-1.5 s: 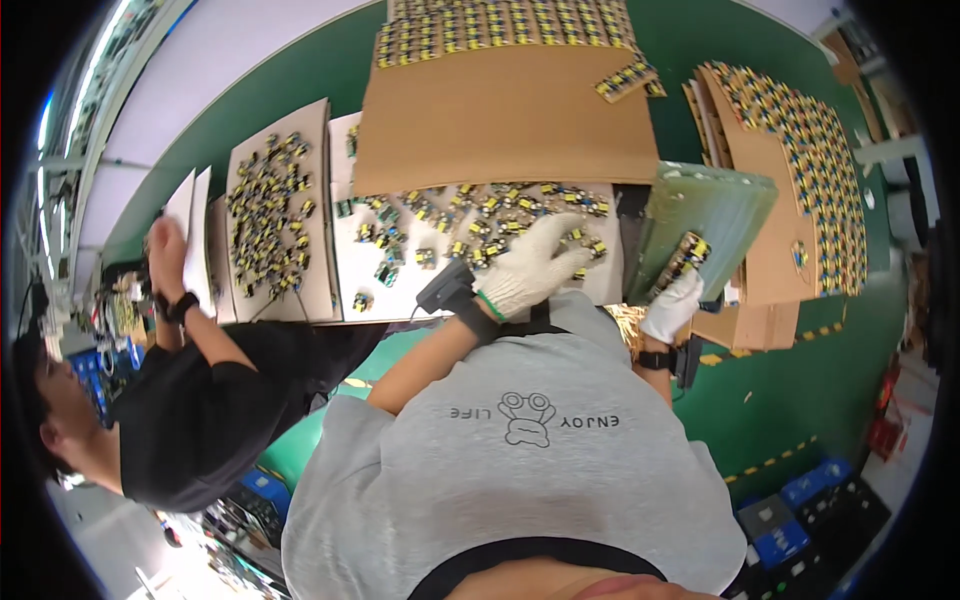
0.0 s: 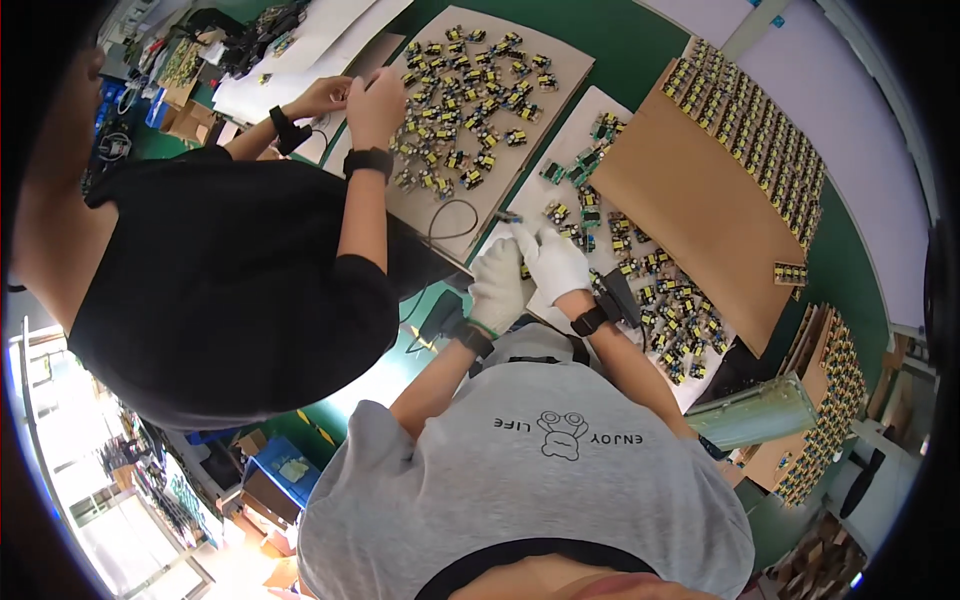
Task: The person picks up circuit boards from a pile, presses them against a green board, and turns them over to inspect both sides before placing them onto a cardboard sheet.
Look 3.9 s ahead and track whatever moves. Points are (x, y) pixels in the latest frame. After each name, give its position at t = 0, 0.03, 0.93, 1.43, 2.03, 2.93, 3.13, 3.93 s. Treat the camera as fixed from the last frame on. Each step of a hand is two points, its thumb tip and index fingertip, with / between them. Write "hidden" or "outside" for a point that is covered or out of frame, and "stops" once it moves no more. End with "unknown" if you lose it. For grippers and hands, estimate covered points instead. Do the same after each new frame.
left hand: (529, 272)/(515, 251) (533, 269)/(518, 249) (564, 244)/(529, 191) (554, 258)/(526, 197) (543, 285)/(539, 244) (532, 230)/(526, 203) (525, 243)/(509, 213) (547, 257)/(533, 234)
right hand: (522, 228)/(540, 236) (524, 227)/(540, 235) (549, 213)/(557, 226) (605, 240)/(608, 243) (616, 256)/(622, 243) (588, 251)/(604, 254) (586, 247)/(601, 257) (568, 268)/(573, 260)

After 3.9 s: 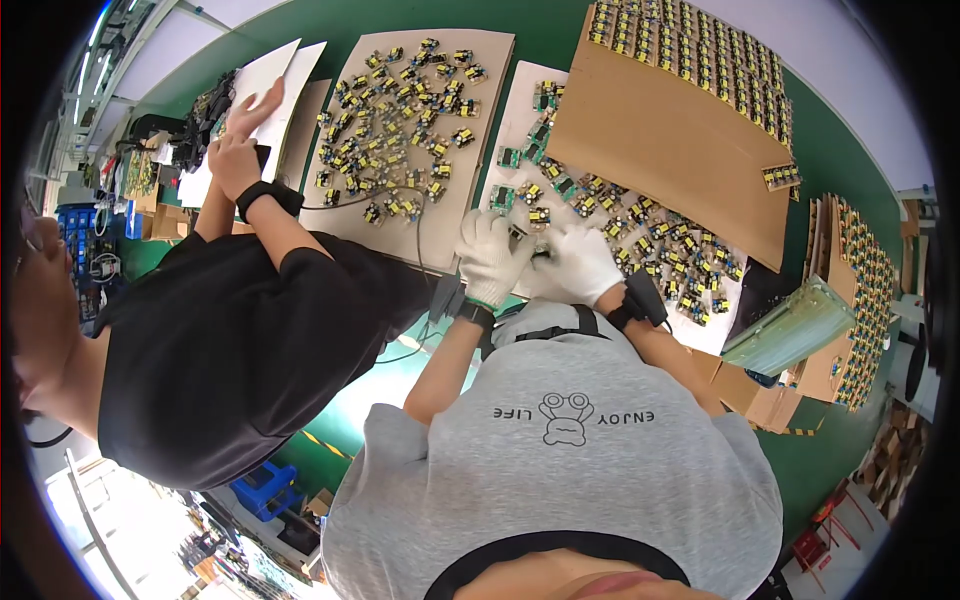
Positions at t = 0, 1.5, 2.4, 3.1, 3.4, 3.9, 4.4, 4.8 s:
strip of circuit boards with yellow transformers: (782, 177) (783, 177) (811, 264) (791, 337) (790, 340) (773, 335) (760, 346) (801, 349)
left hand: (531, 243)/(509, 225) (506, 212)/(491, 184) (583, 220)/(580, 180) (660, 258)/(670, 224) (674, 257)/(687, 227) (750, 320)/(754, 289) (725, 337)/(741, 318) (742, 312)/(752, 256)
right hand: (555, 246)/(558, 236) (768, 169)/(773, 199) (826, 262)/(820, 249) (776, 336)/(782, 341) (787, 338)/(784, 342) (776, 344)/(777, 334) (740, 356)/(758, 347) (788, 346)/(794, 345)

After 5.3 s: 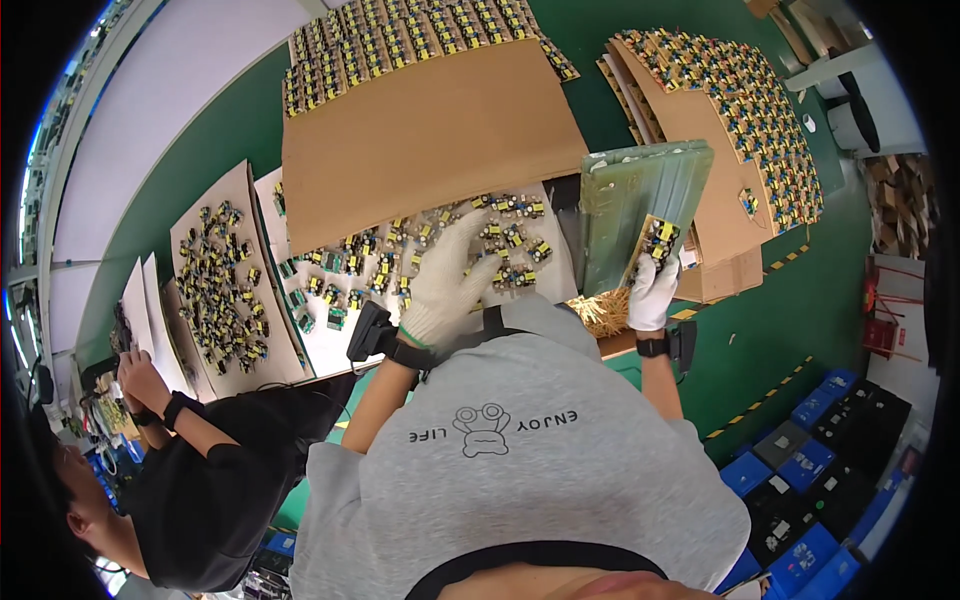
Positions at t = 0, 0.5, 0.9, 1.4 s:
strip of circuit boards with yellow transformers: (655, 244) (653, 224) (647, 231) (642, 226)
left hand: (495, 261)/(479, 215) (499, 266)/(486, 223) (494, 266)/(480, 224) (504, 277)/(494, 237)
right hand: (640, 250)/(649, 243) (640, 229)/(657, 233) (638, 243)/(655, 241) (648, 237)/(649, 234)

